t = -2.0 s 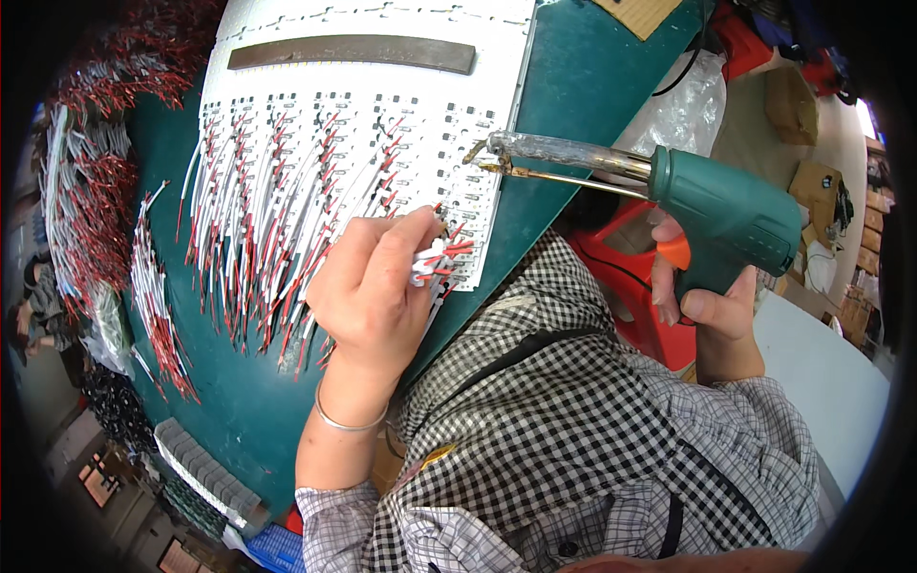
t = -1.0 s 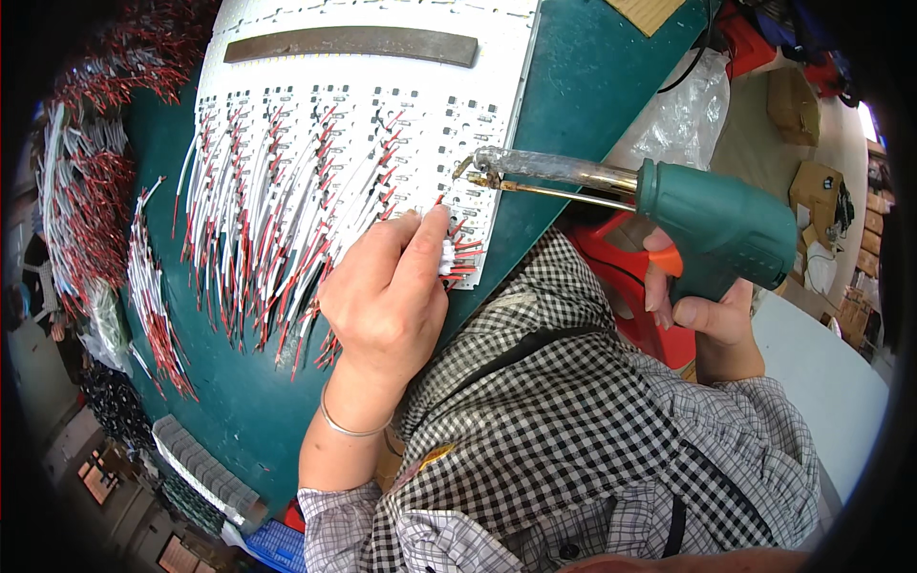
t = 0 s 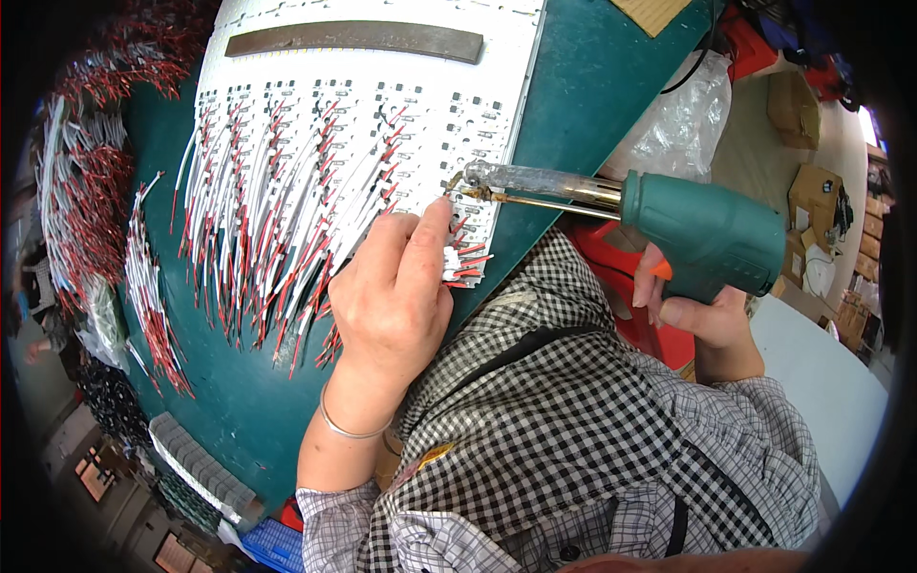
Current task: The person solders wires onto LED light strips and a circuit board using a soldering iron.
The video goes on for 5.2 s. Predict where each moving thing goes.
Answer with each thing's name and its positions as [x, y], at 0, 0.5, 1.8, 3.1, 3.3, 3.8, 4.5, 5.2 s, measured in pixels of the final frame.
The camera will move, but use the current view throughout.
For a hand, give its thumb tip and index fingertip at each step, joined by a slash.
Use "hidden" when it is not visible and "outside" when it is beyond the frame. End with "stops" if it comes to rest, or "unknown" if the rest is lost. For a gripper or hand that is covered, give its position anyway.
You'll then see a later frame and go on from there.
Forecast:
green soldering gun: [691, 228] [681, 232] [721, 217] [736, 210] [741, 203] [732, 210] [705, 221] [688, 214]
small bunch of red and white wires: [456, 264] [456, 267] [446, 254] [477, 260] [395, 296] [436, 232] [448, 243] [449, 236]
left hand: [412, 256]/[438, 200] [414, 261]/[439, 202] [407, 257]/[443, 202] [423, 261]/[464, 205] [401, 267]/[401, 233] [398, 237]/[426, 169] [410, 249]/[442, 188] [410, 250]/[444, 184]
right hand: [667, 309]/[650, 229] [653, 309]/[649, 259] [694, 314]/[679, 227] [711, 310]/[688, 210] [718, 309]/[696, 198] [705, 312]/[691, 203] [681, 317]/[664, 245] [666, 296]/[648, 217]

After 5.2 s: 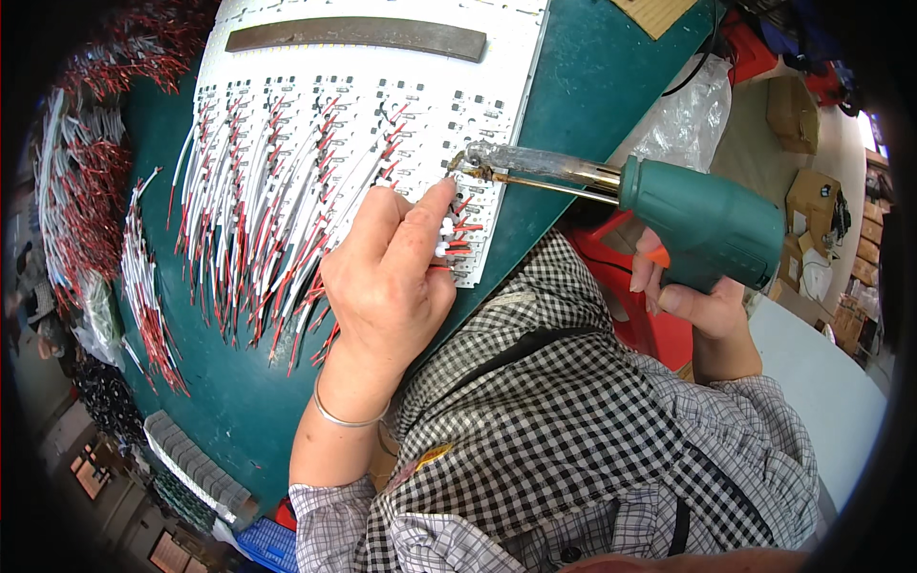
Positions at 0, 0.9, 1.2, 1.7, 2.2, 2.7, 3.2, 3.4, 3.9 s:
green soldering gun: [689, 216] [733, 205] [720, 232] [700, 235] [755, 205] [776, 209] [736, 209] [732, 207] [709, 203]
small bunch of red and white wires: [449, 235] [450, 235] [447, 231] [452, 234] [460, 233] [427, 185] [436, 237] [429, 243] [429, 241]
left hand: [409, 249]/[444, 182] [408, 251]/[444, 184] [415, 243]/[458, 186] [421, 237]/[459, 185] [422, 241]/[461, 188] [406, 201]/[429, 154] [397, 229]/[441, 163] stops
right hand: [666, 298]/[649, 219] [712, 304]/[689, 200] [697, 320]/[681, 236] [669, 306]/[666, 211] [720, 299]/[704, 196] [726, 319]/[734, 193] [696, 313]/[705, 201] [694, 308]/[698, 196] [675, 304]/[666, 214]

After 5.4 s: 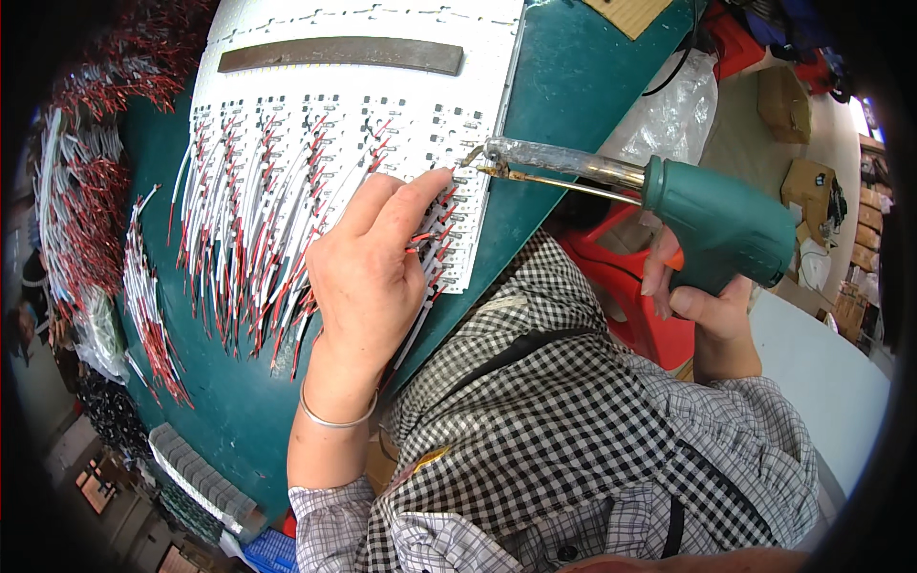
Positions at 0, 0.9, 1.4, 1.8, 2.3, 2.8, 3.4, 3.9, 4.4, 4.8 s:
green soldering gun: [705, 218] [691, 234] [783, 201] [744, 193] [716, 197] [707, 192] [691, 193] [679, 195] [718, 193] [711, 208]
small bunch of red and white wires: [417, 242] [422, 238] [417, 217] [381, 207] [434, 212] [429, 205] [444, 216] [447, 224] [436, 206] [437, 201]
left hand: [393, 231]/[439, 180] [401, 225]/[445, 179] [413, 227]/[430, 187] [364, 200]/[371, 162] [386, 212]/[423, 159] [387, 214]/[428, 162] [404, 220]/[432, 157] [408, 225]/[432, 157] [398, 218]/[430, 154] [402, 209]/[447, 160]
right hand: [678, 304]/[670, 227] [660, 308]/[648, 250] [724, 288]/[746, 181] [702, 289]/[714, 181] [680, 296]/[676, 206] [674, 294]/[670, 202] [664, 280]/[658, 179] [651, 278]/[643, 194] [685, 294]/[677, 198] [680, 295]/[673, 218]

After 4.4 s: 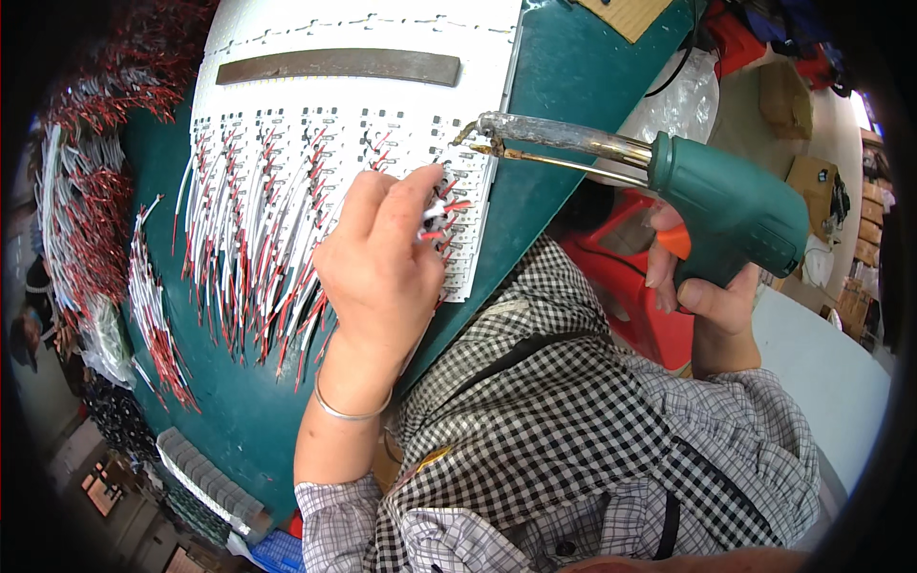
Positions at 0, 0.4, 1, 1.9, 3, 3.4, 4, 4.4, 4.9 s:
green soldering gun: [716, 199] [710, 213] [689, 234] [728, 191] [693, 186] [685, 185] [715, 181] [723, 193] [701, 212]
small bunch of red and white wires: [436, 216] [436, 211] [455, 220] [422, 175] [438, 195] [436, 194] [441, 193] [417, 188] [434, 191]
left hand: [399, 228]/[429, 166] [402, 219]/[445, 170] [420, 216]/[448, 172] [384, 196]/[408, 121] [407, 200]/[435, 153] [410, 203]/[431, 154] [416, 189]/[440, 154] [409, 193]/[431, 150] [411, 196]/[447, 157]
right hand: [683, 299]/[675, 204] [679, 300]/[672, 224] [646, 324]/[647, 237] [692, 300]/[682, 198] [664, 277]/[657, 190] [658, 276]/[650, 214] [674, 276]/[661, 195] [690, 286]/[680, 195] [668, 297]/[660, 243]

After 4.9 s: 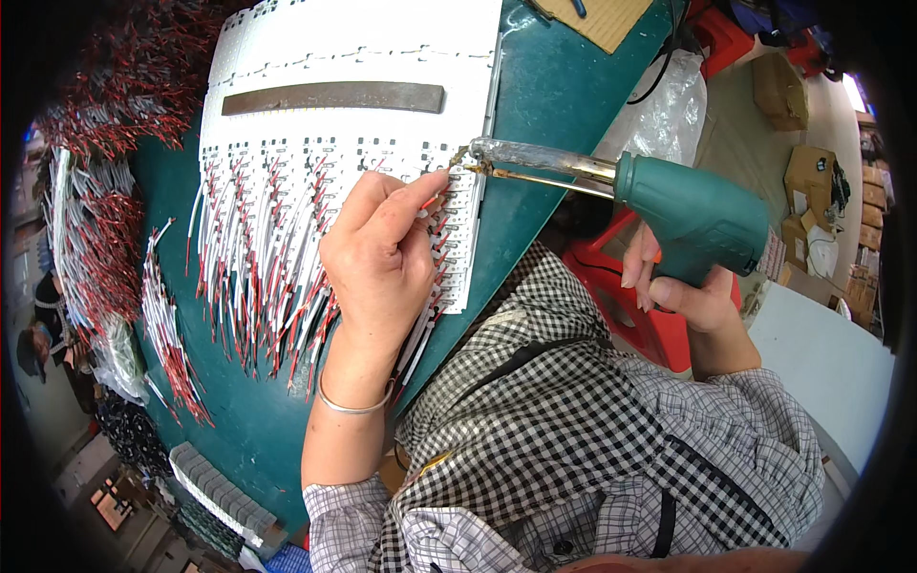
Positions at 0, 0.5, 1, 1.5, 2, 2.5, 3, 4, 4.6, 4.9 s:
green soldering gun: [681, 209] [674, 222] [757, 123] outside stops
flat metal bar: [332, 96] [332, 96] [332, 96] [332, 96] [332, 96] [307, 42] outside outside stops
white LED panel with many wires: [340, 145] [340, 145] [340, 145] [340, 145] [340, 145] [340, 145] [340, 145] [330, 136] [343, 76] [472, 34]
left hand: [409, 214]/[438, 176] [409, 216]/[440, 175] [414, 208]/[442, 173] [294, 333]/[293, 311] [211, 374]/[176, 361] [530, 358]/[535, 323] [512, 330]/[518, 300] [503, 240]/[480, 182] [494, 274]/[510, 224] [595, 298]/[577, 232]
right hand: [656, 294]/[646, 243] [642, 306]/[633, 263] [778, 198]/[702, 109] outside [559, 26]/outside [351, 58]/[372, 32] outside [241, 138]/[250, 92] [213, 101]/[221, 0] outside

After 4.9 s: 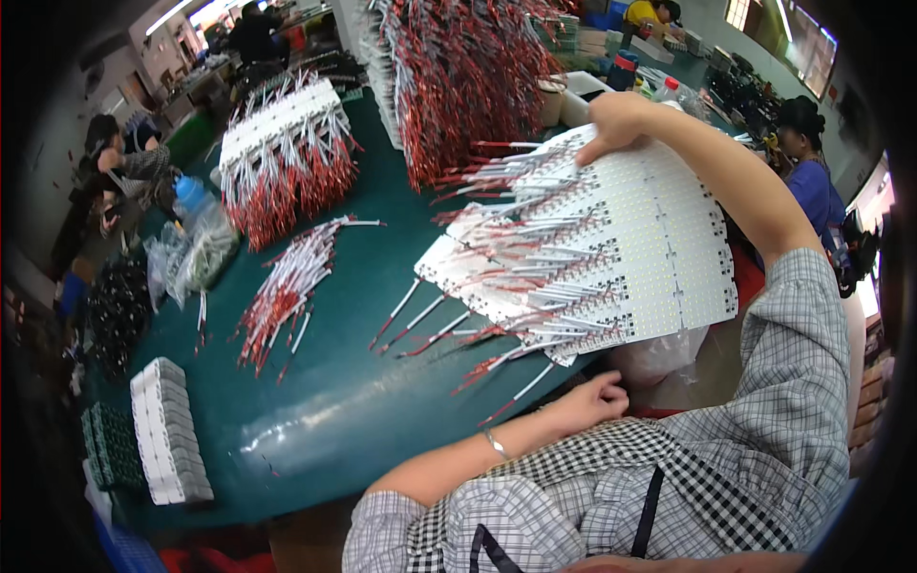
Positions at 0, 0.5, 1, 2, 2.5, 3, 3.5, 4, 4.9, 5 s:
white LED panel with many wires: [616, 246] [619, 253] [465, 307] [412, 392] [398, 396] [459, 352] [477, 392] [486, 320] [488, 337] [493, 332]
white LED panel with few wires: [466, 272] [466, 272] [497, 276] [542, 281] [559, 265] [736, 205] [527, 285] [500, 334] stops
left hand: [624, 403]/[618, 374] [610, 360]/[616, 343] [440, 389]/[404, 360] [353, 473]/[337, 426] [353, 479]/[332, 432] [384, 390]/[380, 350] [404, 347]/[392, 321] [406, 397]/[400, 388] [402, 414]/[384, 392] [399, 421]/[383, 395]
right hand: [584, 171]/[611, 136] [608, 165]/[626, 140] [496, 200]/[525, 215] [490, 261]/[455, 221] [533, 219]/[523, 182] [817, 204]/[823, 220] [625, 253]/[609, 250] [568, 323]/[568, 275] [572, 329]/[586, 287] [582, 332]/[600, 294]

